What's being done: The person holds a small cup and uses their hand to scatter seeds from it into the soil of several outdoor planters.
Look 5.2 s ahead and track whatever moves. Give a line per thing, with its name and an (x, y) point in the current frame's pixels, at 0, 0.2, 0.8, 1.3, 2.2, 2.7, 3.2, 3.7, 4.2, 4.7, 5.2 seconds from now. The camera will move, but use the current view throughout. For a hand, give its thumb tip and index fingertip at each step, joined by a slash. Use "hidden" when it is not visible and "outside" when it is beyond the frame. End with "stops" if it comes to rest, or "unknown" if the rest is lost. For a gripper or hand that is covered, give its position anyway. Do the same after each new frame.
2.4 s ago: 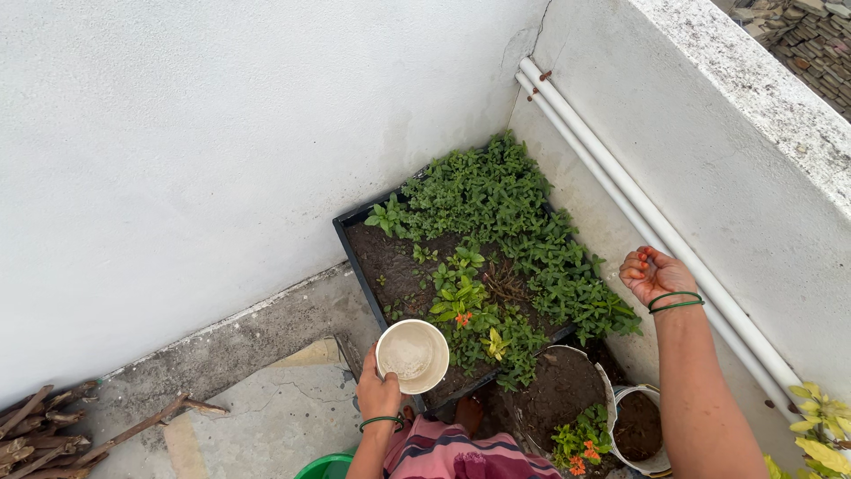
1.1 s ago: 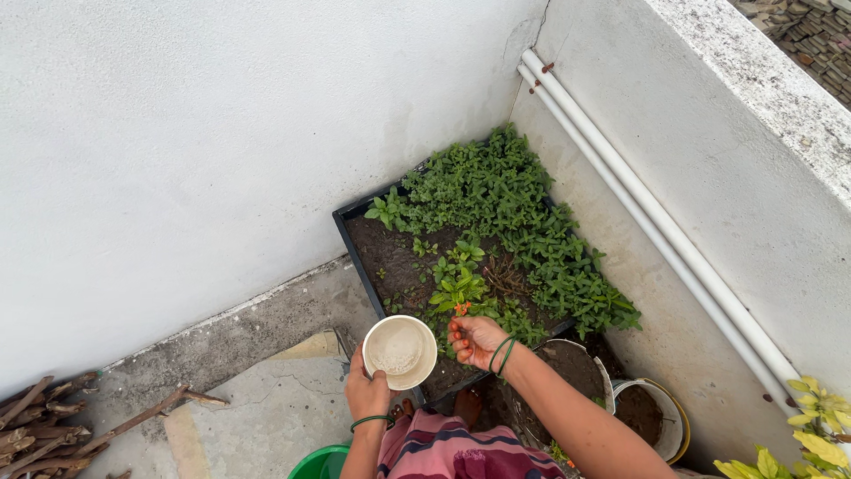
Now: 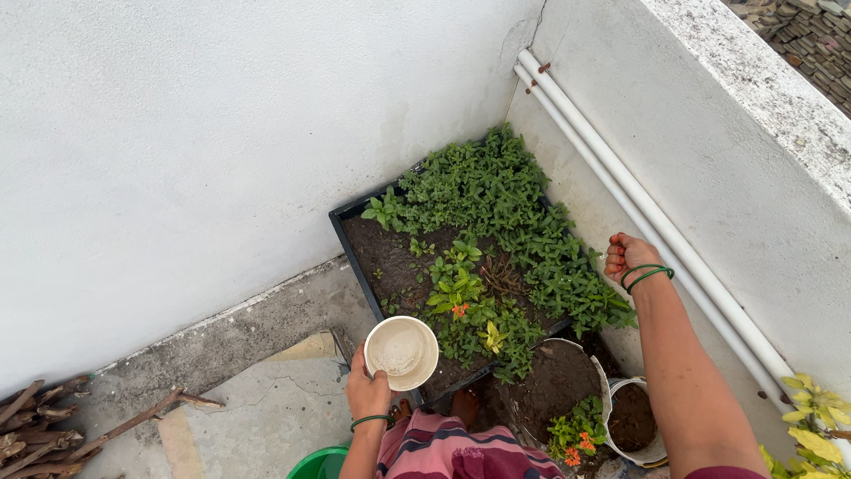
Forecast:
small white plastic cup: (400, 353) (401, 352) (407, 354) (428, 350) (470, 348) (396, 362) (373, 390) (372, 390) (437, 352) (442, 346) (376, 357)
left hand: (378, 374)/(364, 339) (378, 373)/(365, 339) (382, 372)/(370, 338) (401, 368)/(392, 332) (447, 359)/(455, 321) (372, 382)/(361, 348) (350, 414)/(332, 382) (350, 416)/(333, 381) (411, 367)/(406, 328) (415, 360)/(414, 325) (355, 382)/(339, 352)
right hand: (620, 236)/(617, 242) (626, 216)/(623, 220) (585, 219)/(573, 230) (461, 310)/(456, 305) (458, 326)/(450, 331) (428, 326)/(433, 335) (375, 210)/(366, 217) (417, 264)/(405, 262) (427, 355)/(417, 361) (424, 337)/(423, 346) (401, 289)/(402, 300)

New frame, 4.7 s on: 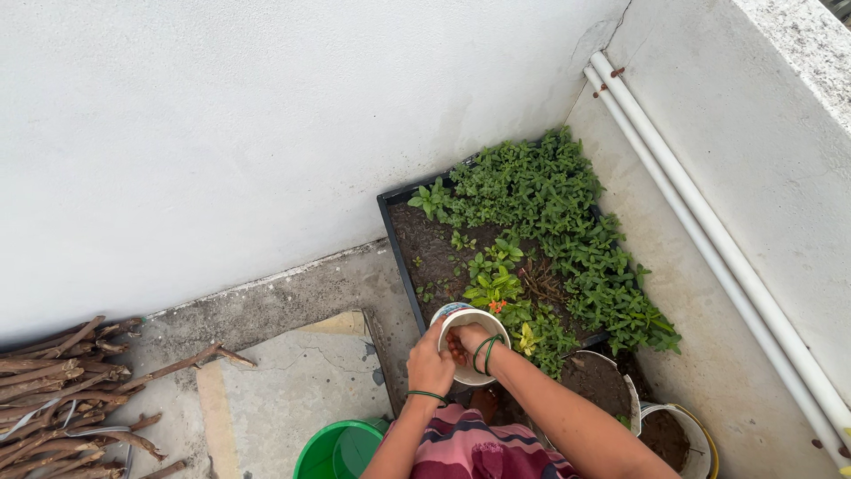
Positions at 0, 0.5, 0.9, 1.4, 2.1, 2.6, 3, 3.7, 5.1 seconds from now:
small white plastic cup: (471, 342) (402, 342) (402, 348) (411, 351) (495, 358) (458, 346) (427, 347) (431, 351) (429, 353)
left hand: (442, 351)/(446, 316) (380, 363)/(367, 332) (379, 370)/(367, 336) (385, 370)/(375, 337) (473, 365)/(486, 331) (434, 353)/(436, 319) (398, 361)/(394, 325) (402, 364)/(397, 329) (401, 367)/(396, 331)
right hand: (450, 330)/(448, 339) (435, 280)/(435, 290) (444, 337)/(444, 347) (533, 304)/(524, 315) (471, 348)/(474, 346) (478, 316)/(479, 326) (595, 254)/(593, 263) (665, 273)/(661, 281) (652, 279)/(644, 288)

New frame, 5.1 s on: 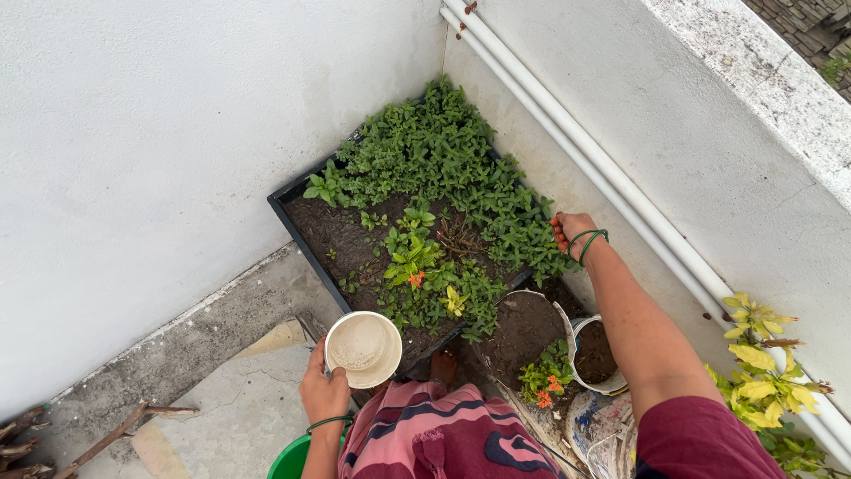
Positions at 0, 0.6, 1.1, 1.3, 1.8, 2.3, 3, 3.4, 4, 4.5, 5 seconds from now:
small white plastic cup: (363, 349) (363, 348) (361, 348) (361, 348) (362, 349) (371, 344) (427, 327) (414, 329) (351, 355) (346, 360) (354, 356)
left hand: (337, 372)/(323, 338) (337, 371)/(324, 338) (335, 371)/(323, 337) (335, 370)/(323, 337) (335, 370)/(323, 337) (345, 364)/(332, 332) (410, 347)/(408, 325) (388, 342)/(380, 321) (329, 375)/(310, 363) (322, 382)/(303, 368) (328, 378)/(310, 364)
right hand: (560, 214)/(554, 225) (563, 213)/(557, 222) (571, 212)/(565, 221) (578, 210)/(573, 222) (581, 213)/(576, 224) (479, 237)/(473, 238) (406, 313)/(402, 316) (400, 315)/(394, 324) (431, 215)/(429, 223) (538, 130)/(529, 130) (539, 133)/(532, 133)

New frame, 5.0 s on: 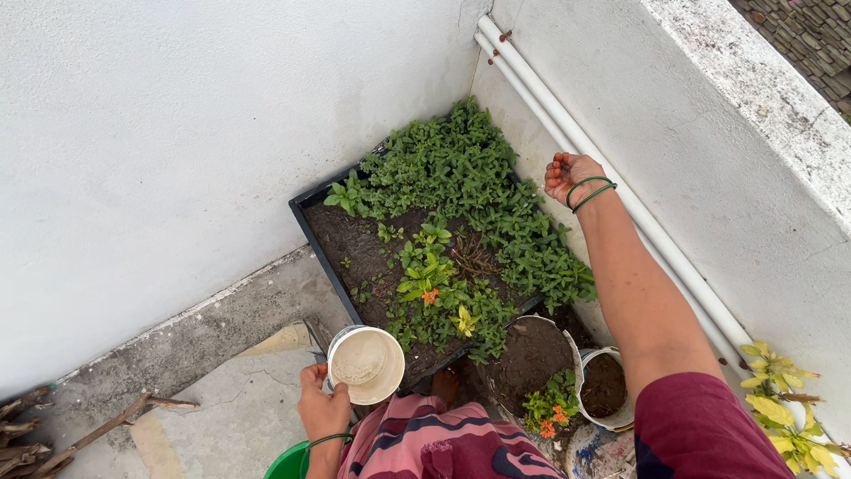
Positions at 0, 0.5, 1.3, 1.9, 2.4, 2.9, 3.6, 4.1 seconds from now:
small white plastic cup: (366, 365) (365, 365) (364, 367) (358, 372) (360, 371) (368, 361) (416, 331) (400, 331)
left hand: (339, 384)/(322, 369) (338, 386)/(322, 371) (337, 388)/(321, 372) (333, 393)/(317, 380) (335, 390)/(319, 377) (340, 380)/(326, 363) (387, 341)/(375, 321) (360, 346)/(353, 330)
right hand: (566, 158)/(559, 158) (611, 151)/(605, 148) (517, 163)/(513, 168) (427, 188)/(420, 200) (480, 173)/(472, 185) (491, 206)/(486, 206) (427, 314)/(437, 296) (428, 331)/(418, 313)

